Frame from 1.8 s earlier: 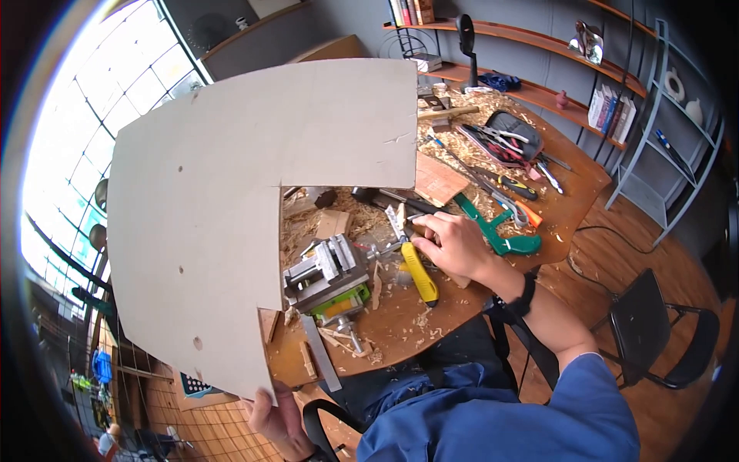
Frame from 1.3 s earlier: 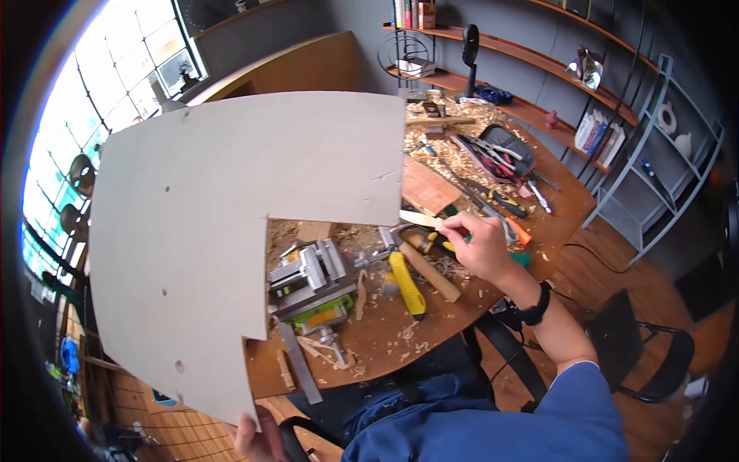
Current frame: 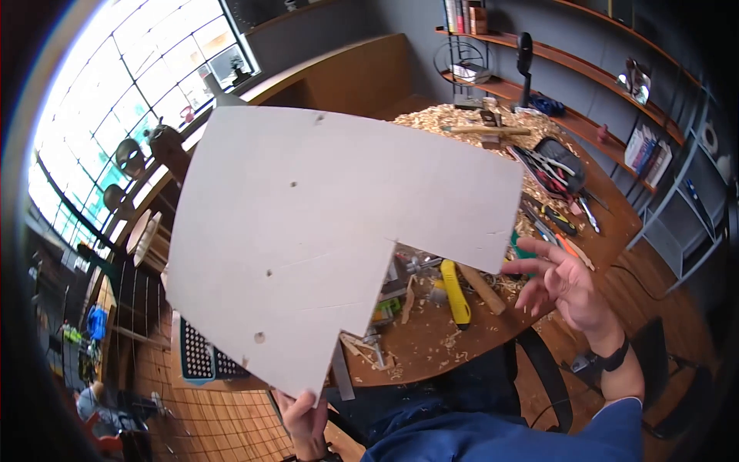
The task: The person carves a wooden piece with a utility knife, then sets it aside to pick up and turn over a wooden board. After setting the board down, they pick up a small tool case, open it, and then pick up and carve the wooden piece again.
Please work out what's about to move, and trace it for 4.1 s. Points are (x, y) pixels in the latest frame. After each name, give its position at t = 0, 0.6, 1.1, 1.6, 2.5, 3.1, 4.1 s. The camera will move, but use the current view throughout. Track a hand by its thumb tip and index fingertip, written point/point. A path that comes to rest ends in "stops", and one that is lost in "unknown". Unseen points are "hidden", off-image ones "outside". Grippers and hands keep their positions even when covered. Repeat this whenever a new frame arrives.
large notched plywood board: (318, 225) (293, 215) (274, 218) (252, 228) (102, 368) hidden hidden
left hand: (306, 387)/(290, 359) (321, 396)/(305, 364) (312, 400)/(294, 371) (292, 410)/(273, 381) unknown
right hand: (547, 272)/(520, 246) (500, 284)/(491, 275) (502, 280)/(497, 275) (495, 271)/(490, 259) (45, 268)/(62, 275) (48, 331)/(57, 332) (233, 343)/(229, 324)

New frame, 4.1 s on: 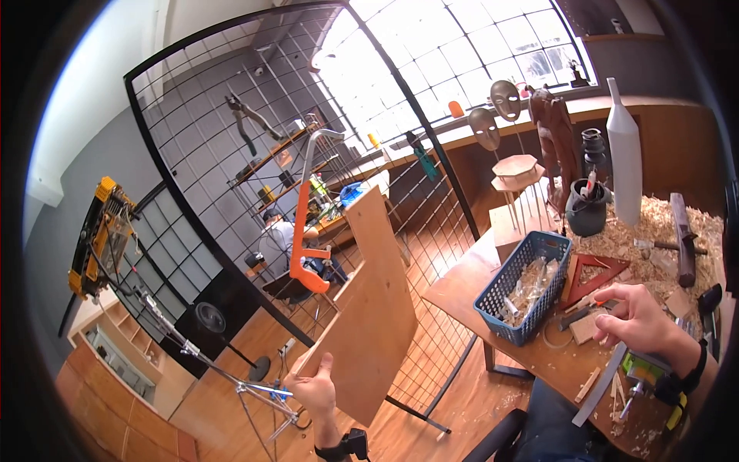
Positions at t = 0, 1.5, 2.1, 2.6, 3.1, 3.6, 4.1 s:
large notched plywood board: (369, 318) (454, 363) (455, 365) (465, 379) stops
left hand: (327, 354)/(318, 349) (432, 377)/(424, 379) (424, 383)/(419, 386) (439, 376)/(433, 375) (518, 329)/(517, 329) (444, 101)/(433, 106) (466, 131)/(460, 133)
right hand: (602, 321)/(597, 304) (655, 378)/(655, 354) (655, 386)/(656, 365) (660, 390)/(662, 375) unknown

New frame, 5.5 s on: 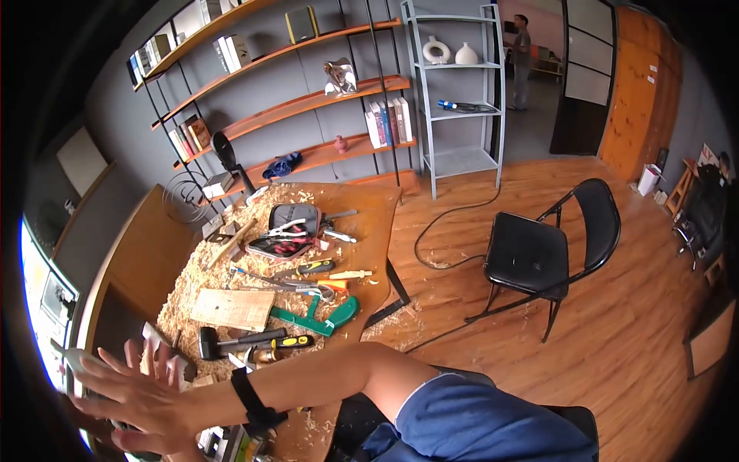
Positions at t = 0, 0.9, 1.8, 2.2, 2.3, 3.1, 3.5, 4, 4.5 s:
small carved wooden stick: (350, 275) (350, 275) (350, 275) (344, 275) (343, 274) (319, 263) (260, 447) outside outside
yellow utility knife: (275, 388) (275, 388) (275, 388) (275, 388) (275, 388) (275, 388) (275, 388) (268, 383) (235, 365)
left hand: (99, 406)/(92, 365) (180, 417)/(162, 400) outside outside outside outside outside/(244, 446) outside outside/(190, 457)
right hand: (122, 426)/(91, 377) (158, 277)/(115, 305) (279, 279)/(275, 276) (356, 274)/(353, 269) (356, 273)/(353, 270) (325, 259)/(321, 262) (276, 443)/(269, 435) (278, 406)/(254, 379) (240, 381)/(226, 357)

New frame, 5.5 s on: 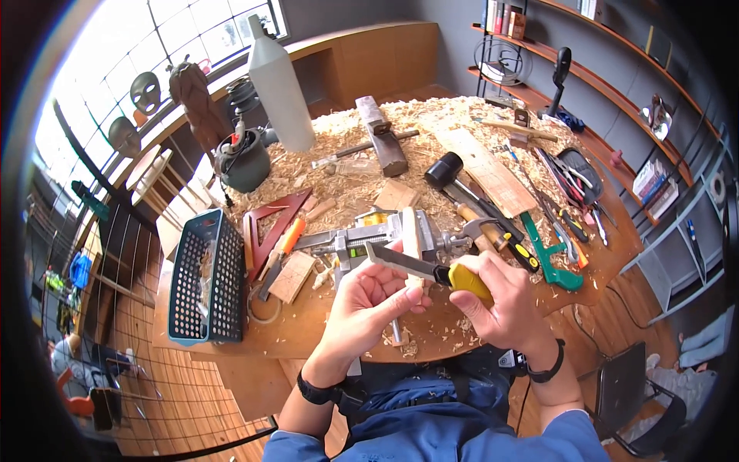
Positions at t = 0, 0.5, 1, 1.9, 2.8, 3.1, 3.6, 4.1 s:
small carved wooden stick: (411, 254) (407, 262) (415, 261) (427, 278) (431, 263) stops
yellow utility knife: (456, 276) (436, 286) (462, 279) (468, 270) (453, 291) stops
left hand: (418, 291)/(410, 242) (409, 301)/(402, 254) (429, 303)/(382, 232) (433, 300)/(441, 281) (439, 293)/(431, 251) (434, 297)/(428, 258) (432, 296)/(426, 259) (430, 291)/(426, 258)
right hand: (448, 297)/(459, 262) (433, 305)/(442, 266) (436, 294)/(443, 279) (442, 286)/(449, 261) (449, 305)/(457, 270) (445, 310)/(453, 272) (439, 310)/(451, 268) (437, 305)/(450, 267)

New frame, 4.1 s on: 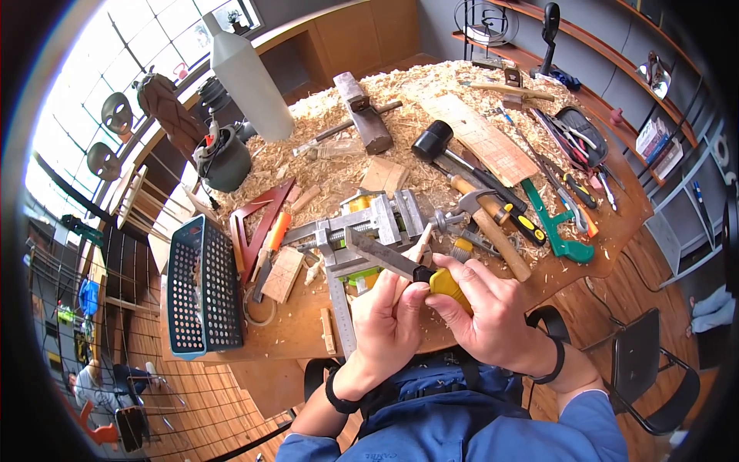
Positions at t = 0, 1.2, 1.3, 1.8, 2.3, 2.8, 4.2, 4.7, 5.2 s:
small carved wooden stick: (416, 259) (417, 254) (409, 253) (377, 265) (390, 300) (387, 315) (397, 278) (411, 264) (414, 264)
yellow utility knife: (441, 283) (452, 281) (453, 281) (457, 322) (437, 348) (440, 347) (432, 292) (441, 296) (443, 296)
left hand: (419, 286)/(412, 249) (407, 280)/(423, 260) (410, 282)/(423, 266) (418, 280)/(414, 246) (428, 299)/(427, 307) (433, 317)/(426, 321) (410, 310)/(402, 241) (426, 298)/(411, 242) (426, 298)/(414, 246)
right hand: (428, 303)/(440, 257) (440, 299)/(449, 259) (441, 298)/(450, 260) (441, 327)/(435, 280) (450, 344)/(413, 323) (451, 342)/(411, 320) (427, 313)/(420, 251) (429, 315)/(432, 253) (430, 318)/(435, 253)

